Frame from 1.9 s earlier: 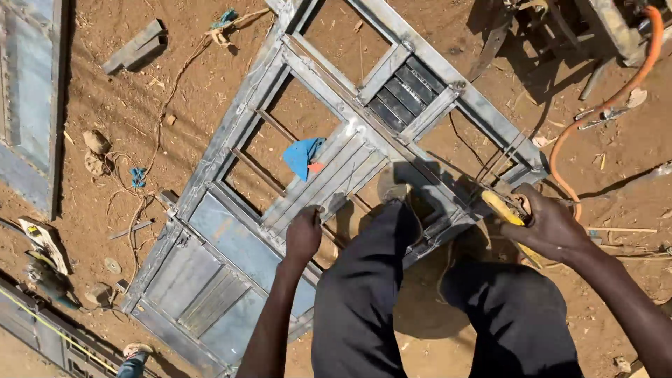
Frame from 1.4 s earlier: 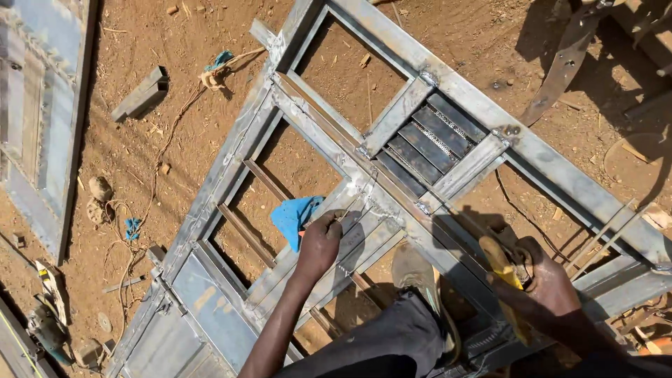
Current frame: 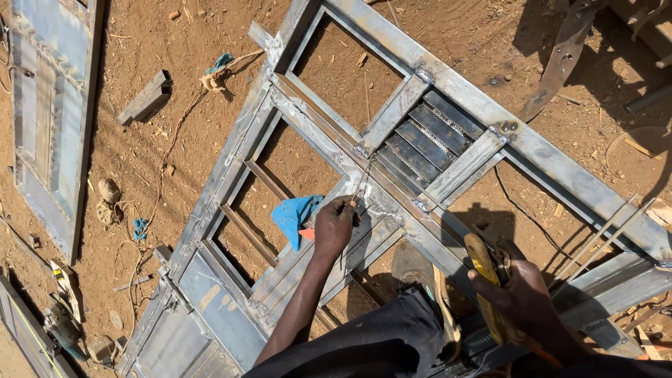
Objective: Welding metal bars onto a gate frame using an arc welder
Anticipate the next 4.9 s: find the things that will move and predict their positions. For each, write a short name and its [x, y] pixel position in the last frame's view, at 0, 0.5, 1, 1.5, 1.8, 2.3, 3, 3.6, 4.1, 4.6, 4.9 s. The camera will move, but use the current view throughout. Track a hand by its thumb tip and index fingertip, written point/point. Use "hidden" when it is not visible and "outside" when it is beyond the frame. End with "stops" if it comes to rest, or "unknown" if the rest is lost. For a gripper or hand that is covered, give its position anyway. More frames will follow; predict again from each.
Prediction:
thin metal filler rod: [359, 188] [359, 187] [360, 184] [362, 180] [363, 182] [366, 182] [368, 191] [369, 191] [376, 189] stops
left hand: [350, 205]/[357, 201] [350, 204]/[358, 200] [352, 199]/[355, 196] [355, 199]/[364, 216] [356, 198]/[365, 218] [359, 200]/[364, 210] [364, 204]/[368, 203] [366, 205]/[379, 211] [367, 205]/[380, 208] stops
right hand: [471, 278]/[478, 279] [477, 278]/[489, 270] [472, 276]/[475, 271] [480, 275]/[477, 274] [478, 277]/[489, 278] [475, 275]/[486, 256] [472, 276]/[483, 260] [470, 273]/[482, 256] [466, 270]/[486, 261] [471, 272]/[486, 258] [467, 271]/[488, 267]

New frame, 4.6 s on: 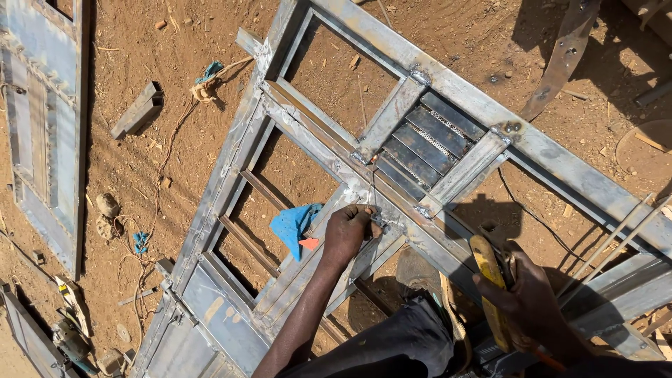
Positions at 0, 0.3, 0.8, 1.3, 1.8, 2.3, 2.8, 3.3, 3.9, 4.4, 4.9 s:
yellow electrode holder: [494, 278] [487, 275] [525, 281] [510, 274] [503, 270] [506, 272] [498, 268] [502, 270] [502, 270] [495, 266] [500, 271]
thin metal filler rod: [374, 197] [372, 195] [366, 173] [377, 175] [369, 172] [378, 173] [373, 175] [385, 176] [380, 170] [387, 175] [379, 178]
left hand: [367, 210]/[377, 216] [365, 208]/[377, 218] [358, 184]/[359, 201] [367, 183]/[367, 200] [352, 198]/[362, 198] [364, 189]/[368, 200] [365, 189]/[372, 194] [370, 195]/[382, 198] [368, 191]/[381, 199] [369, 189]/[384, 195] [364, 194]/[375, 201]
right hand: [478, 280]/[493, 263] [474, 279]/[496, 273] [503, 282]/[513, 238] [490, 275]/[494, 240] [482, 272]/[487, 253] [489, 280]/[485, 276] [477, 271]/[484, 272] [491, 276]/[493, 278] [484, 271]/[512, 281] [479, 268]/[484, 272] [482, 274]/[514, 281]

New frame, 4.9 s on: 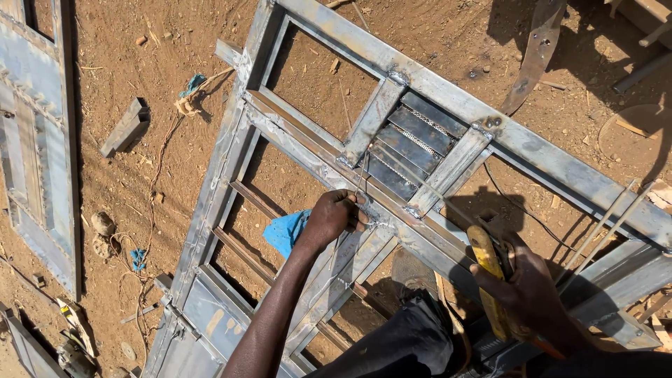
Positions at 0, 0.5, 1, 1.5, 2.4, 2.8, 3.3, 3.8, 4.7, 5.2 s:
yellow electrode holder: [492, 269] [486, 268] [487, 268] [501, 263] [489, 258] [493, 259] [491, 257] [493, 257] [501, 249] [500, 249]
thin metal filler rod: [365, 184] [367, 182] [367, 180] [365, 176] [371, 172] [371, 173] [373, 170] [373, 171] [375, 151] [380, 149]
left hand: [351, 200]/[363, 207] [355, 196]/[366, 208] [355, 197]/[365, 205] [357, 194]/[370, 202] [363, 189]/[375, 198] [364, 188]/[377, 198] [366, 187]/[378, 196] [366, 189]/[378, 199] [365, 172]/[365, 181] [370, 178]/[371, 182]
right hand: [475, 274]/[508, 278] [468, 272]/[488, 269] [468, 271]/[489, 254] [480, 266]/[490, 223] [474, 261]/[486, 229] [473, 261]/[480, 213] [474, 257]/[479, 219] [476, 255]/[489, 206] [485, 252]/[504, 203] [483, 250]/[499, 198]

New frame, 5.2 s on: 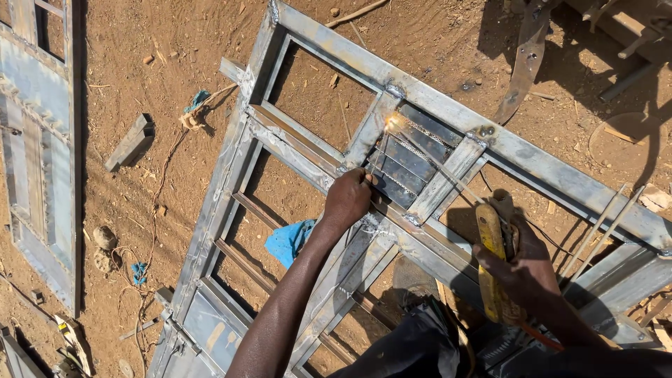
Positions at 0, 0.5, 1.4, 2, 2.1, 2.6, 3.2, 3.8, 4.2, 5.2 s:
yellow electrode holder: [495, 251] [491, 250] [492, 249] [489, 251] [489, 251] [492, 249] [492, 247] [501, 256] outside outside
thin metal filler rod: [378, 159] [379, 159] [380, 159] [379, 161] [379, 160] [376, 163] [374, 170] [361, 179] outside outside
left hand: [369, 186]/[370, 190] [366, 180]/[376, 188] [376, 180]/[380, 190] [374, 182]/[378, 191] [375, 182]/[378, 194] [370, 184]/[375, 190] [369, 187]/[377, 196] [359, 190]/[367, 199] outside outside
right hand: [478, 252]/[492, 202] [474, 257]/[487, 204] [476, 249]/[486, 201] [474, 254]/[487, 199] [471, 251]/[483, 204] [475, 250]/[485, 204] [471, 247]/[492, 195] [483, 253]/[500, 206] outside outside

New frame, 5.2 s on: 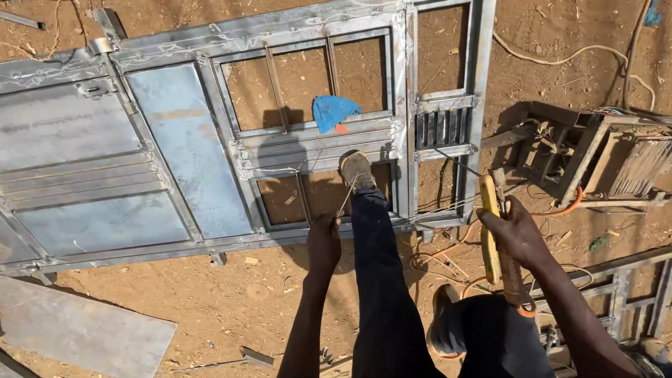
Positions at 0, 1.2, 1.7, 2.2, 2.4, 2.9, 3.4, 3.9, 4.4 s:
yellow electrode holder: [497, 226] [525, 172] [522, 166] [516, 164] [514, 164] stops
thin metal filler rod: [345, 198] [425, 145] [434, 141] [435, 142] [436, 141] [431, 142] stops
left hand: [336, 216]/[338, 215] [416, 154]/[414, 150] [422, 150]/[422, 149] [421, 151]/[421, 152] [422, 151]/[422, 152] [422, 151]/[422, 153] [415, 152]/[416, 154] [425, 157]/[418, 155] [413, 155]/[416, 155]
right hand: [469, 209]/[500, 199] [515, 161]/[524, 160] [513, 160]/[513, 160] [507, 160]/[509, 160] [505, 160]/[508, 161] [499, 159]/[504, 160] stops

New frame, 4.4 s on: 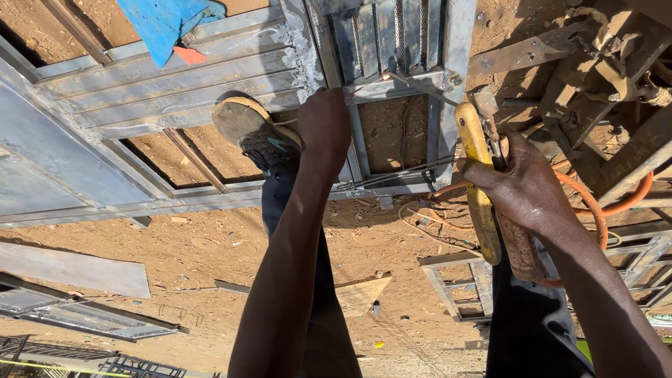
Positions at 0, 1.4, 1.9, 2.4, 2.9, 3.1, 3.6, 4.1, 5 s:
yellow electrode holder: [487, 175] [477, 180] [495, 178] [519, 176] [516, 178] [514, 176] [521, 171] [512, 175] [513, 173]
thin metal filler rod: [360, 87] [365, 86] [362, 87] [384, 77] [399, 76] [398, 76] [391, 76] [397, 75] [397, 75]
left hand: [330, 113]/[337, 111] [336, 107]/[342, 108] [342, 110]/[357, 110] [368, 94]/[375, 83] [382, 90]/[382, 96] [378, 103]/[381, 98] [375, 104]/[380, 101] [376, 104]/[380, 91] [373, 103]/[376, 89]
right hand: [465, 171]/[477, 163] [458, 174]/[470, 165] [470, 171]/[490, 166] [498, 166]/[515, 167] [497, 168]/[515, 171] [497, 165]/[510, 164] [501, 162]/[509, 153] [495, 164]/[501, 160] [494, 164]/[516, 166]

